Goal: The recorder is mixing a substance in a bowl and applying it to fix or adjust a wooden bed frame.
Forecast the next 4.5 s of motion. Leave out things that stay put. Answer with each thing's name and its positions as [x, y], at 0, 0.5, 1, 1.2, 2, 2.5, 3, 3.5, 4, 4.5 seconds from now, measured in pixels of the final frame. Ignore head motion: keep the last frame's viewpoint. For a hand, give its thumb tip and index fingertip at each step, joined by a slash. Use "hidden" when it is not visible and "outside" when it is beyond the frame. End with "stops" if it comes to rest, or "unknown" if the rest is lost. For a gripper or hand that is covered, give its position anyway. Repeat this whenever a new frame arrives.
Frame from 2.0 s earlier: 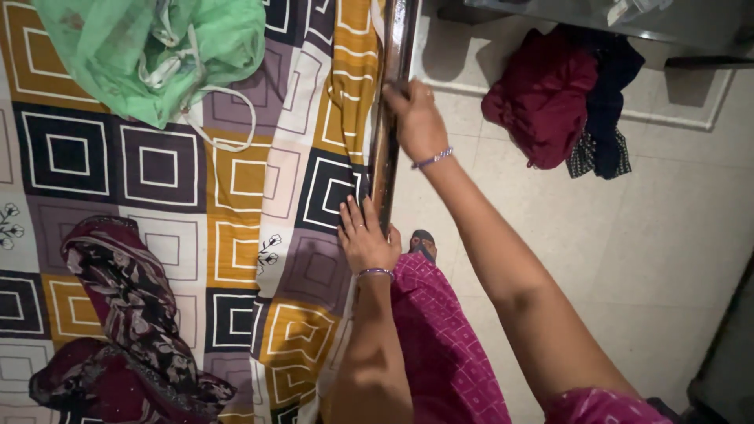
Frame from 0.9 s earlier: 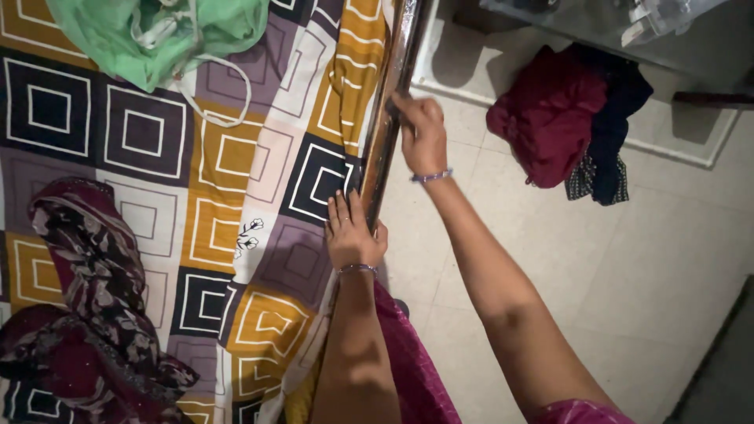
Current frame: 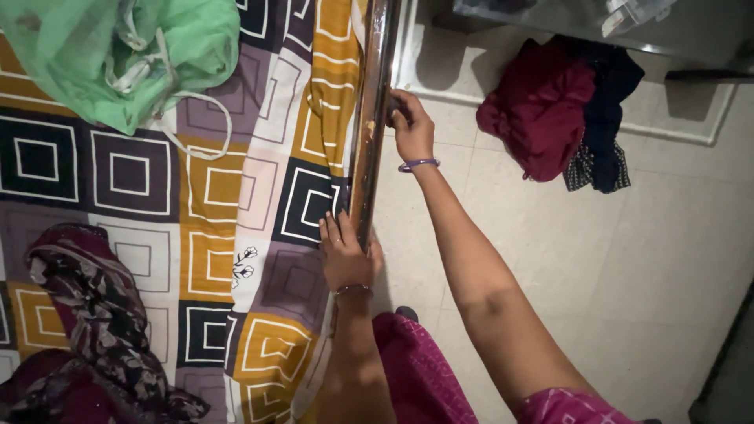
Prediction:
small dark scrubbing pad: [391, 108] [379, 198] [369, 281] [364, 320] [354, 332] [361, 207] [349, 320] [364, 243] [360, 303] [358, 281]
left hand: [368, 237]/[340, 210] [368, 240]/[339, 213] [370, 246]/[338, 215] [374, 244]/[335, 213] [338, 346]/[323, 335] stops
right hand: [394, 113]/[393, 90] [378, 200]/[376, 184] [366, 284]/[363, 275] [363, 324]/[359, 310] [362, 337]/[350, 326] [369, 220]/[355, 207] [342, 345]/[334, 331] [378, 253]/[360, 242] [364, 317]/[351, 309] [371, 286]/[355, 277]

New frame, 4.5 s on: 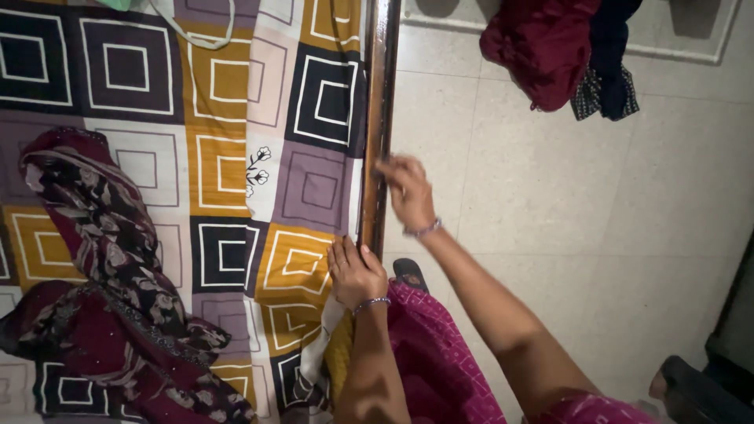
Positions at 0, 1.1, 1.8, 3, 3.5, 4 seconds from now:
small dark scrubbing pad: [381, 171] [383, 168] [384, 190] [389, 210] [385, 314] [369, 332]
left hand: [362, 245]/[346, 236] [361, 245]/[346, 236] [361, 241]/[344, 232] [365, 244]/[347, 238] [380, 287]/[342, 276] [377, 330]/[345, 319]
right hand: [393, 178]/[378, 164] [391, 181]/[376, 168] [394, 198]/[385, 184] [390, 217]/[388, 204] [381, 317]/[379, 306] [380, 335]/[368, 327]

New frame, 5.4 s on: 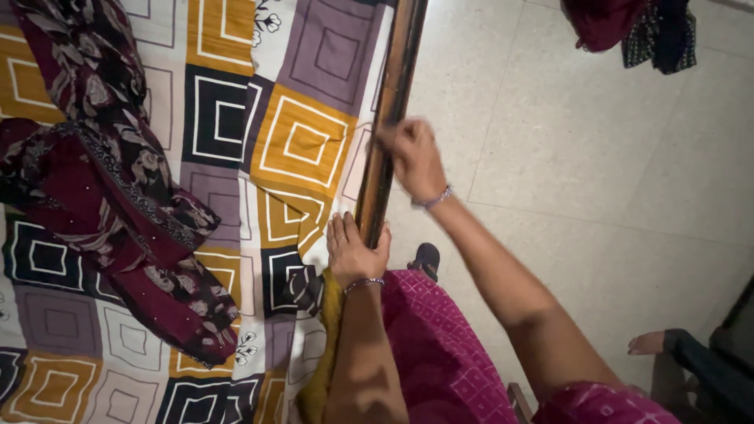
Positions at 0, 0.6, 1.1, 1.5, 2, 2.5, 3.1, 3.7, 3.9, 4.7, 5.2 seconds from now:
small dark scrubbing pad: [384, 135] [391, 169] [419, 74] [410, 124] [395, 204] [372, 257] [368, 265] [362, 292] [357, 323] [366, 244] [356, 290]
left hand: [384, 226]/[346, 213] [383, 222]/[346, 211] [384, 223]/[346, 213] [385, 223]/[347, 213] [386, 226]/[346, 215] [373, 291]/[334, 266] [365, 314]/[335, 295] [370, 313]/[335, 295] [353, 307]/[334, 294] [360, 313]/[333, 299] [365, 314]/[334, 295]
right hand: [398, 149]/[382, 132] [397, 182]/[391, 164] [424, 79]/[423, 63] [413, 125]/[410, 110] [394, 207]/[393, 192] [378, 261]/[383, 248] [376, 275]/[363, 261] [371, 305]/[355, 291] [363, 331]/[350, 319] [371, 255]/[357, 243] [362, 302]/[346, 289]

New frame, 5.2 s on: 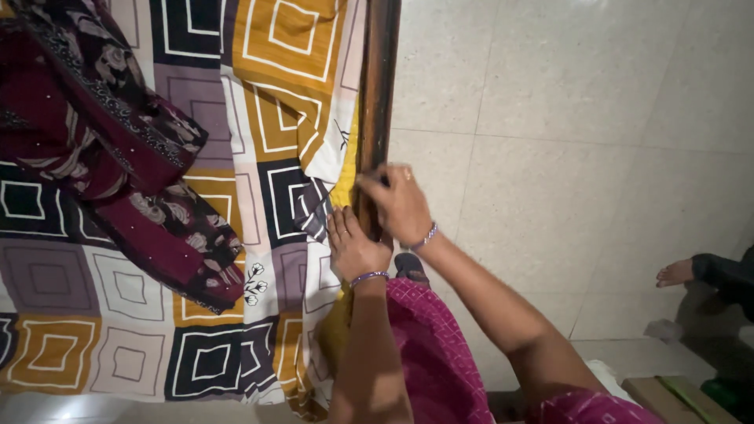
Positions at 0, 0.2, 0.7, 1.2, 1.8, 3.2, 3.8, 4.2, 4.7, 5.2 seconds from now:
small dark scrubbing pad: [371, 180] [376, 92] [381, 160] [396, 117] [396, 143] [364, 256] [364, 252] [364, 313] [371, 192] [367, 292]
left hand: [382, 225]/[345, 206] [379, 221]/[345, 207] [382, 222]/[347, 208] [382, 220]/[348, 207] [383, 223]/[351, 210] [377, 315]/[349, 296] stops
right hand: [379, 196]/[359, 177] [382, 112]/[364, 93] [391, 173]/[374, 155] [402, 128]/[398, 107] [396, 147]/[394, 130] [376, 260]/[359, 252] [374, 255]/[363, 246] [376, 313]/[370, 304] [382, 197]/[376, 186] [378, 297]/[368, 286]

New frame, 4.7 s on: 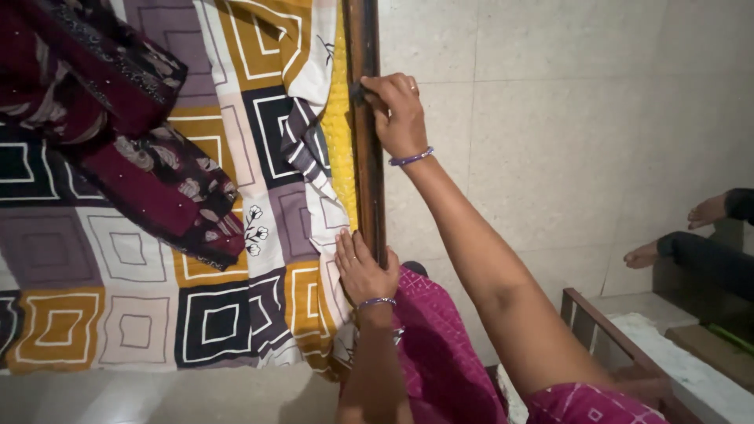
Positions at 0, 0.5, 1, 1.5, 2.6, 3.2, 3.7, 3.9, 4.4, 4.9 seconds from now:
small dark scrubbing pad: [362, 92] [372, 216] [365, 152] [378, 161] [387, 209] [384, 190] [390, 220] [394, 271] [376, 249] [383, 314]
left hand: [384, 248]/[354, 232] [384, 252]/[355, 233] [386, 250]/[355, 234] [385, 249]/[354, 234] [387, 248]/[355, 232] [388, 245]/[354, 232] [389, 246]/[358, 234] [381, 250]/[359, 238] [342, 338]/[338, 319] [376, 374]/[369, 356]
right hand: [375, 100]/[365, 81] [386, 223]/[373, 207] [380, 159]/[369, 142] [389, 171]/[375, 156] [389, 212]/[386, 201] [388, 191]/[385, 179] [396, 224]/[393, 211] [397, 277]/[394, 264] [387, 254]/[372, 245] [394, 314]/[379, 307]

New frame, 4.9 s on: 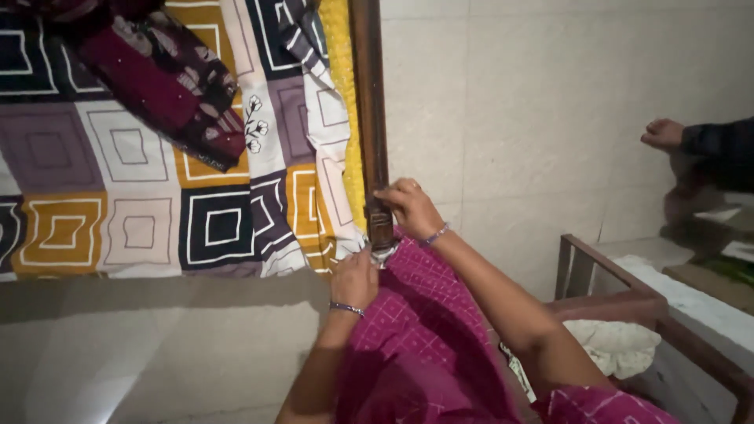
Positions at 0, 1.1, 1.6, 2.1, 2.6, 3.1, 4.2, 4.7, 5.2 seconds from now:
small dark scrubbing pad: [382, 200] [377, 249] [421, 264] [461, 339] [587, 274] [691, 189] outside outside outside
left hand: [376, 264]/[369, 248] [360, 303]/[356, 289] [322, 342]/[314, 323] [287, 329]/[276, 306] [360, 294]/[346, 271] [458, 253]/[438, 225] [466, 38]/[436, 29] outside outside
right hand: [392, 201]/[377, 192] [388, 259]/[377, 245] [425, 281]/[412, 269] [478, 345]/[466, 331] [590, 292]/[589, 275] [686, 193]/[684, 173] outside outside outside

